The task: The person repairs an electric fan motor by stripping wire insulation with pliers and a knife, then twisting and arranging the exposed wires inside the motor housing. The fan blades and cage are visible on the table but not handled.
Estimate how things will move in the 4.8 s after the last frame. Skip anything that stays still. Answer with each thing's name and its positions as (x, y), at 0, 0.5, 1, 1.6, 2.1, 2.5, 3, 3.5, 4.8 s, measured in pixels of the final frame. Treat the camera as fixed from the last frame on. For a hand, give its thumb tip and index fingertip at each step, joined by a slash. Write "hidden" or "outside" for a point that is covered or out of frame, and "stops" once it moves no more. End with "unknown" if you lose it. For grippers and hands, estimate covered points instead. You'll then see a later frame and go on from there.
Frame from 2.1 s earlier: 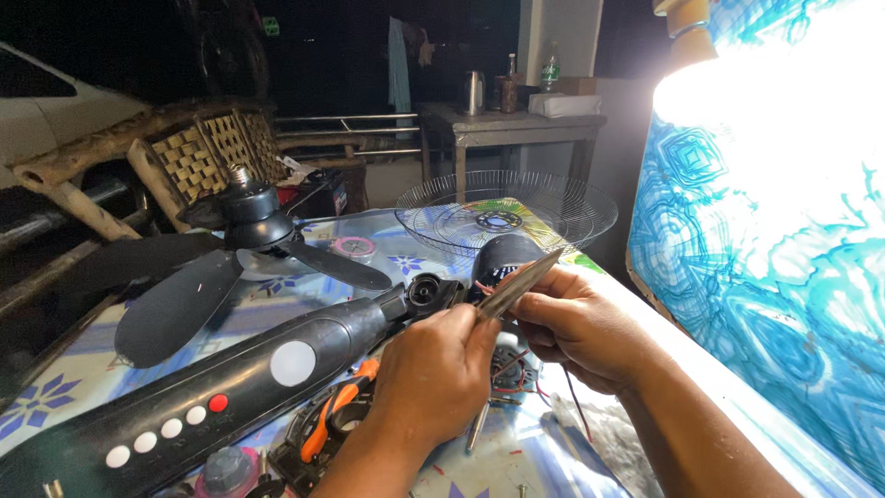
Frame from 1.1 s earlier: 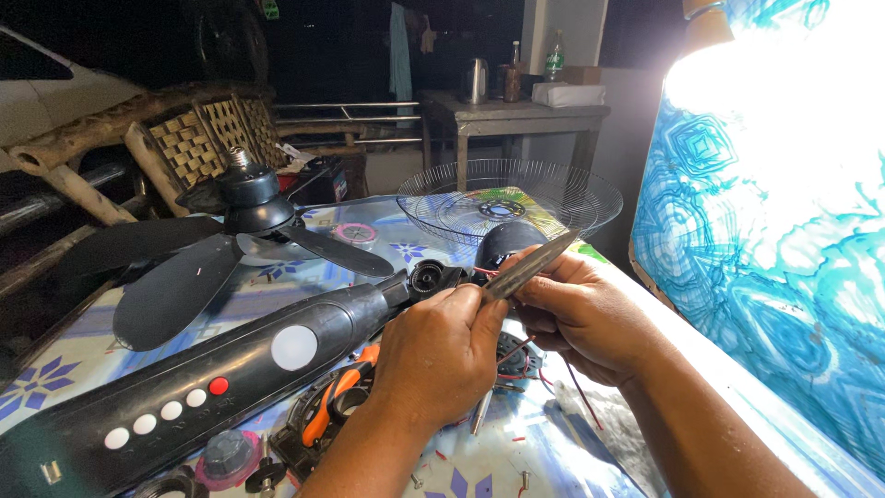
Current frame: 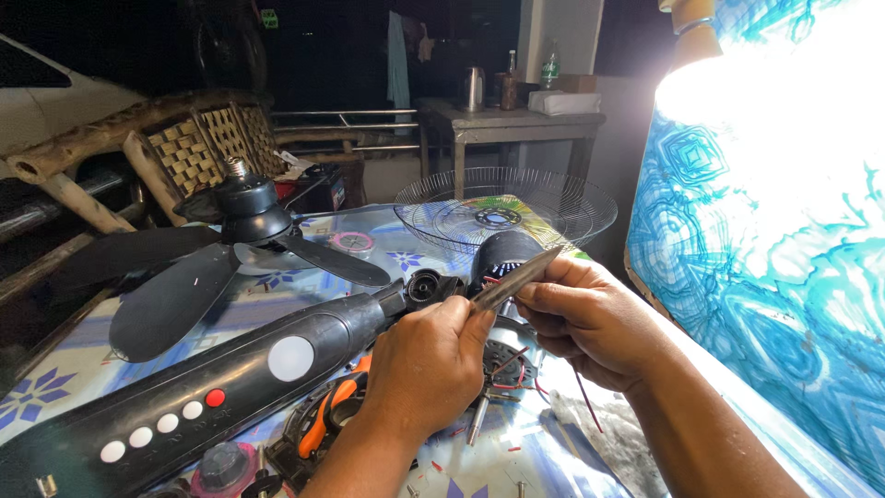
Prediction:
metal knife: (509, 284) (518, 282) (516, 286) (424, 250) (439, 258) (463, 269) (519, 287) (519, 290) (404, 240)
thin red wire: (578, 378) (562, 378) (563, 379) (586, 363) (563, 374) (556, 368) (555, 371) (564, 377) (589, 365)
left hand: (488, 311)/(468, 331) (498, 313)/(474, 330) (494, 313)/(471, 330) (431, 287)/(430, 311) (468, 299)/(470, 309) (477, 302)/(468, 310) (500, 327)/(482, 333) (496, 322)/(475, 330) (417, 274)/(415, 295)
right hand: (525, 286)/(519, 293) (511, 302)/(493, 298) (517, 300)/(496, 300) (541, 283)/(530, 282) (499, 303)/(486, 305) (502, 296)/(491, 302) (504, 300)/(490, 302) (508, 303)/(496, 302) (550, 266)/(538, 266)

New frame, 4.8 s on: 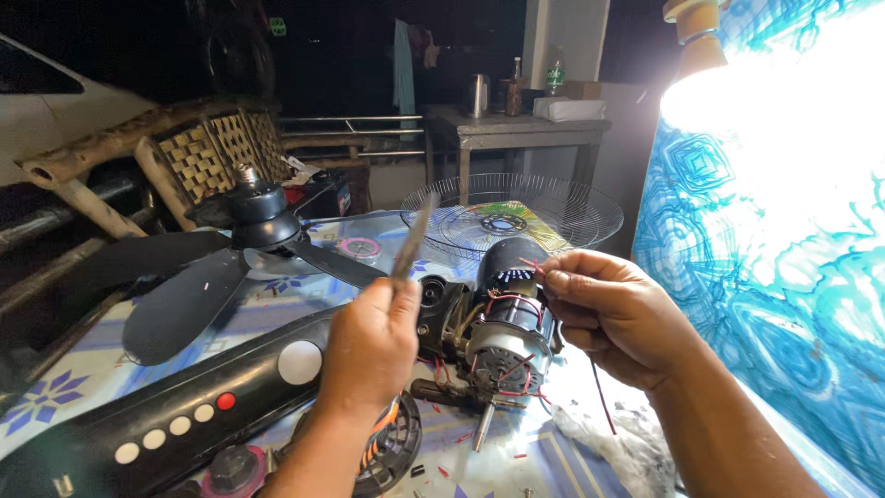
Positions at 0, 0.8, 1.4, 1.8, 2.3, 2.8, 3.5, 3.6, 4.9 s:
metal knife: (411, 246) (517, 292) (509, 289) (507, 289) (506, 291) (455, 254) (512, 286) (520, 288) (524, 296)
thin red wire: (595, 371) (569, 381) (565, 370) (572, 374) (578, 374) (582, 382) (603, 399) (603, 399) (590, 387)
left hand: (424, 279)/(421, 300) (501, 324)/(480, 341) (492, 319)/(477, 342) (492, 320)/(480, 339) (487, 315)/(467, 346) (476, 309)/(477, 315) (497, 324)/(489, 326) stops
right hand: (555, 272)/(543, 272) (517, 307)/(494, 304) (518, 303)/(501, 300) (514, 303)/(503, 303) (515, 303)/(501, 306) (505, 314)/(492, 317) (507, 298)/(494, 306) (509, 298)/(493, 300) (515, 312)/(497, 317)

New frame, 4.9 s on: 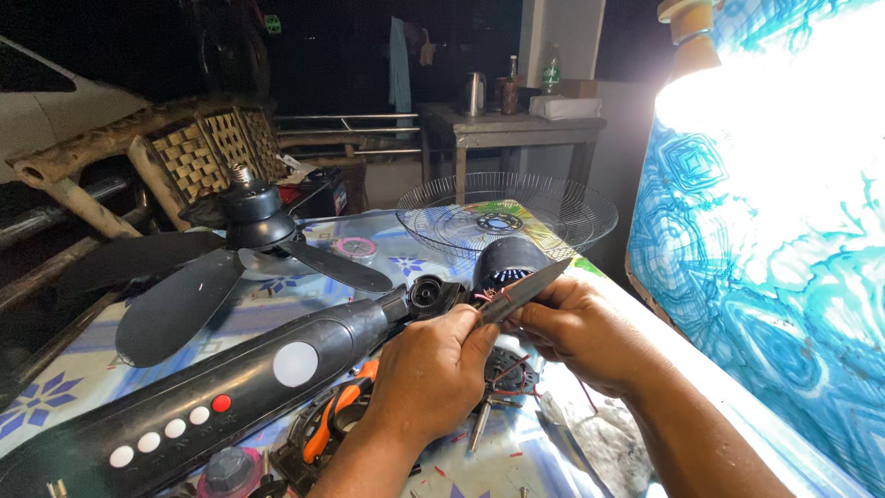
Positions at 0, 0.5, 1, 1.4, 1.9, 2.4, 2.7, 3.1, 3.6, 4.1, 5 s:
metal knife: (517, 295) (510, 296) (517, 302) (514, 303) (514, 294) (451, 252) (425, 239) (521, 296) stops
left hand: (492, 327)/(483, 331) (490, 331)/(486, 333) (489, 330)/(473, 337) (491, 336)/(482, 332) (495, 330)/(479, 339) (443, 290)/(446, 313) (420, 283)/(424, 308) (495, 334)/(489, 336) (493, 329)/(491, 332) (497, 326)/(499, 322) (497, 329)/(491, 336)
right hand: (509, 310)/(491, 315) (506, 313)/(489, 314) (512, 310)/(496, 312) (514, 311)/(491, 312) (513, 307)/(490, 300) (516, 293)/(500, 290) (513, 294)/(499, 294) (509, 300)/(498, 304) (503, 305)/(492, 309) (503, 305)/(494, 308) (508, 299)/(499, 301)

